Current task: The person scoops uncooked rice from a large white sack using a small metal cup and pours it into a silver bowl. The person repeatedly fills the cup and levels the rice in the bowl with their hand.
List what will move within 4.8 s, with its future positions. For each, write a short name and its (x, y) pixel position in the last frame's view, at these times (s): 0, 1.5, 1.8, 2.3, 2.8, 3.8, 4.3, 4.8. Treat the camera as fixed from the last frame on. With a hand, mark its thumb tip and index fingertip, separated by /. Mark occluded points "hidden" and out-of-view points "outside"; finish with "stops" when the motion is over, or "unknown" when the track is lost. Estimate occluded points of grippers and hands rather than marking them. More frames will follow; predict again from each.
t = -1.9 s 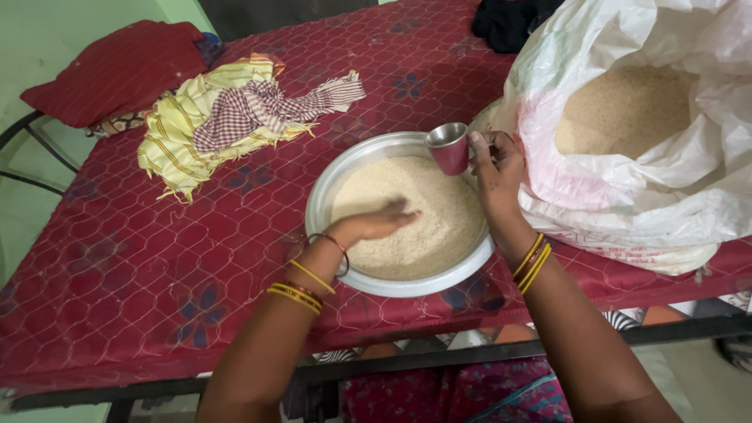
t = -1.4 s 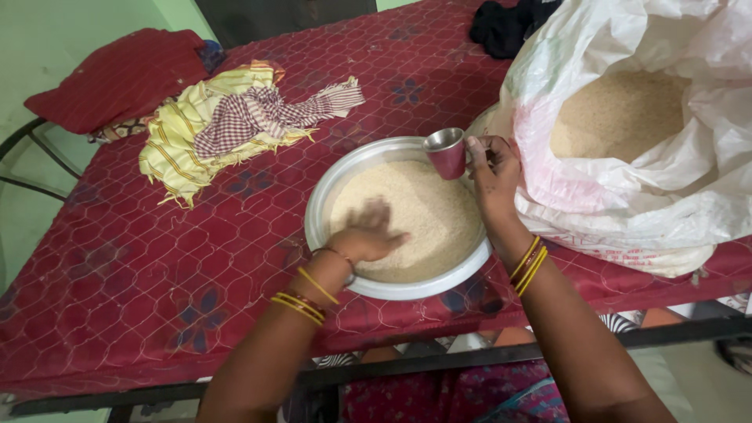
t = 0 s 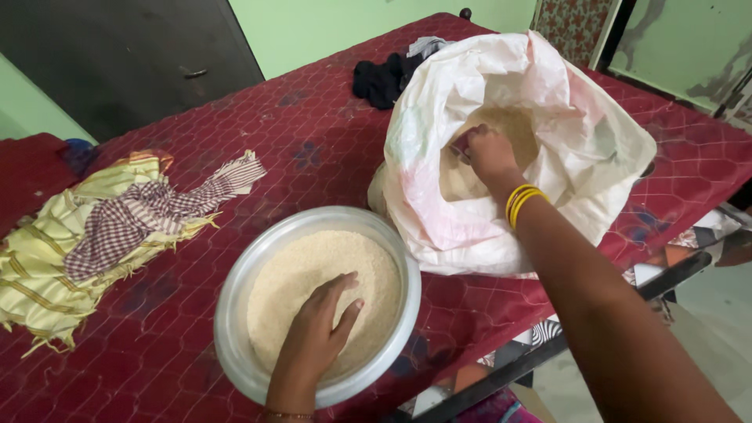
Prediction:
small maroon metal cup: (465, 143) hidden (478, 165) (479, 148) (475, 117) (320, 268) (318, 268) (323, 258)
left hand: (358, 302)/(352, 278) (460, 145)/(432, 147) (473, 139)/(448, 147) (468, 160)/(459, 144) (293, 258)/(294, 232) (275, 267)/(279, 256) (290, 275)/(283, 260) (297, 274)/(284, 261)
right hand: (469, 150)/(468, 147) (468, 168)/(465, 169) (477, 155)/(479, 162) (504, 141)/(500, 144) (517, 87)/(507, 98) (332, 257)/(339, 258) (328, 257)/(336, 254) (333, 246)/(341, 248)

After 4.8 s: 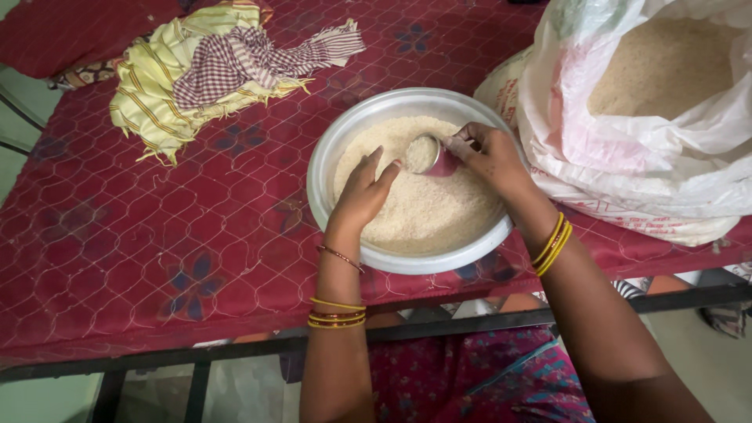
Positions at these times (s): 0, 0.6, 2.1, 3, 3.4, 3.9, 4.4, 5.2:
small maroon metal cup: (431, 155) (427, 150) (443, 137) (451, 126) (455, 124) (457, 121) (458, 113) (462, 114)
left hand: (398, 164)/(380, 149) (398, 164)/(381, 150) (406, 167)/(393, 146) (426, 189)/(392, 159) (474, 229)/(466, 195) (405, 187)/(377, 155) (492, 182)/(488, 154) (401, 195)/(400, 218)
right hand: (448, 143)/(453, 150) (449, 145)/(453, 133) (457, 138)/(467, 125) (474, 125)/(480, 123) (476, 122)/(481, 123) (482, 119)/(484, 120) (484, 113)/(486, 117) (487, 112)/(485, 112)

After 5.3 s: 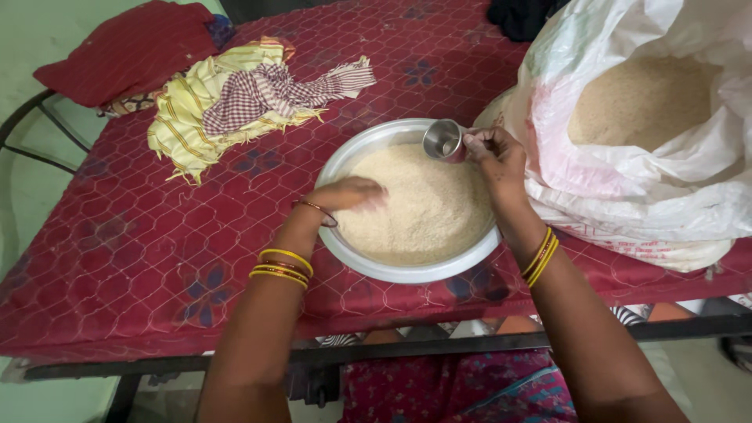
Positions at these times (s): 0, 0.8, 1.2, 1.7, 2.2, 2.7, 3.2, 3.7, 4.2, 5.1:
small maroon metal cup: (445, 141) (445, 144) (442, 144) (410, 175) (412, 175) (630, 82) (609, 131) (617, 118) (623, 112) hidden
left hand: (381, 189)/(386, 197) (444, 209)/(447, 233) (386, 168)/(387, 169) (374, 192)/(378, 183) (380, 197)/(382, 186) (379, 204)/(381, 185) (378, 193)/(369, 156) (673, 142)/(676, 135) (575, 121)/(542, 120) (594, 121)/(546, 118)
right hand: (469, 139)/(469, 139) (468, 139)/(467, 140) (464, 142)/(465, 145) (423, 180)/(428, 159) (426, 169)/(434, 154) (670, 109)/(683, 96) (620, 116)/(629, 118) (607, 126)/(617, 112) (621, 127)/(626, 112) (592, 139)/(599, 138)

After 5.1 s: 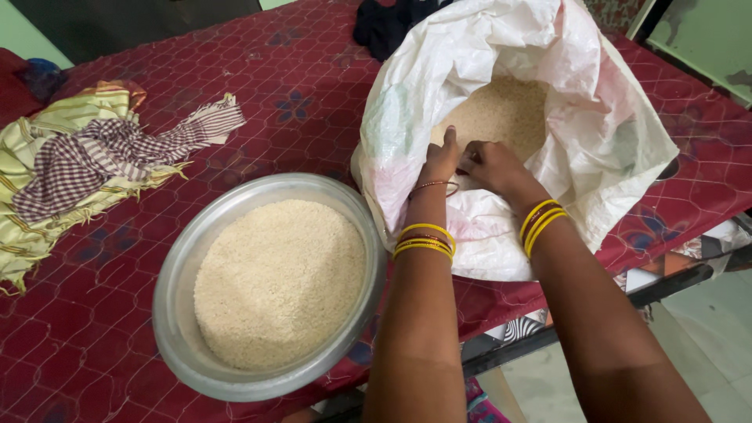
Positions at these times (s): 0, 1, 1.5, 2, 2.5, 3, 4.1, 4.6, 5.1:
small maroon metal cup: hidden (487, 151) (493, 131) (450, 103) (275, 214) (277, 252) (283, 233) (297, 216) (300, 210)
left hand: (464, 142)/(425, 140) (483, 132)/(450, 122) (361, 241)/(365, 205) (220, 259)/(240, 240) (210, 247)/(225, 229) (208, 253)/(220, 235) (226, 258)/(231, 241) (290, 278)/(271, 246) (338, 311)/(337, 264)
right hand: (460, 165)/(467, 162) (483, 141)/(478, 144) (525, 126)/(517, 129) (498, 70)/(487, 90) (297, 196)/(302, 202) (289, 241)/(294, 241) (293, 236)/(299, 225) (308, 213)/(314, 196) (315, 207)/(321, 201)

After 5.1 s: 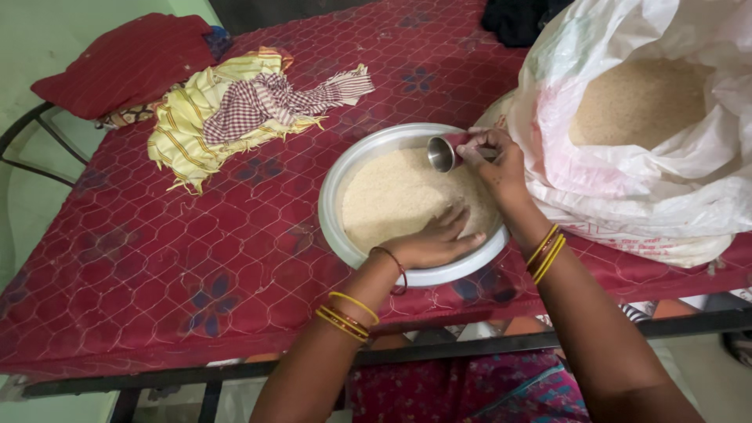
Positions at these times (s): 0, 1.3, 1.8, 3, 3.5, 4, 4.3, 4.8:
left hand: (479, 244)/(467, 212) (463, 202)/(443, 169) (420, 243)/(396, 213) (416, 210)/(397, 187) (451, 220)/(423, 184) (411, 215)/(405, 220) (423, 223)/(427, 246) (441, 203)/(449, 214)

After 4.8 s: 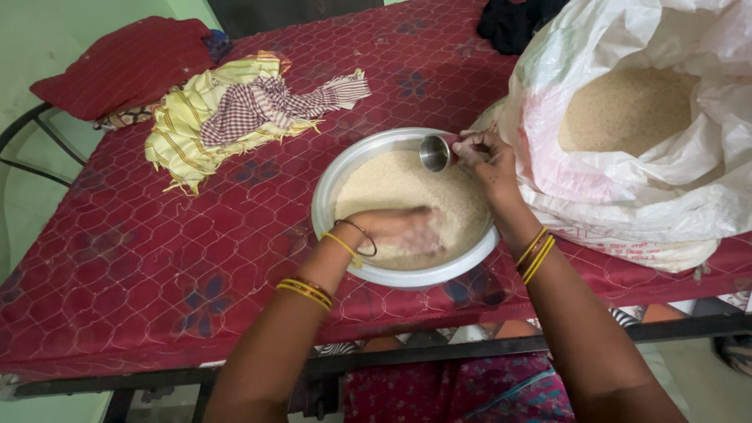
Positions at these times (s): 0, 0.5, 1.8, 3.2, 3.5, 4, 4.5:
small maroon metal cup: (438, 153) (435, 155) (445, 145) (434, 150) (429, 152) (414, 149) (452, 115)
left hand: (431, 209)/(439, 220) (431, 181)/(439, 184) (393, 217)/(366, 227) (460, 256)/(459, 215) outside outside/(676, 422) (550, 302)/(545, 257)
right hand: (459, 148)/(460, 148) (458, 151)/(459, 151) (469, 140)/(468, 136) (458, 145)/(458, 142) (452, 147)/(451, 144) (438, 144)/(440, 147) (488, 125)/(490, 122)

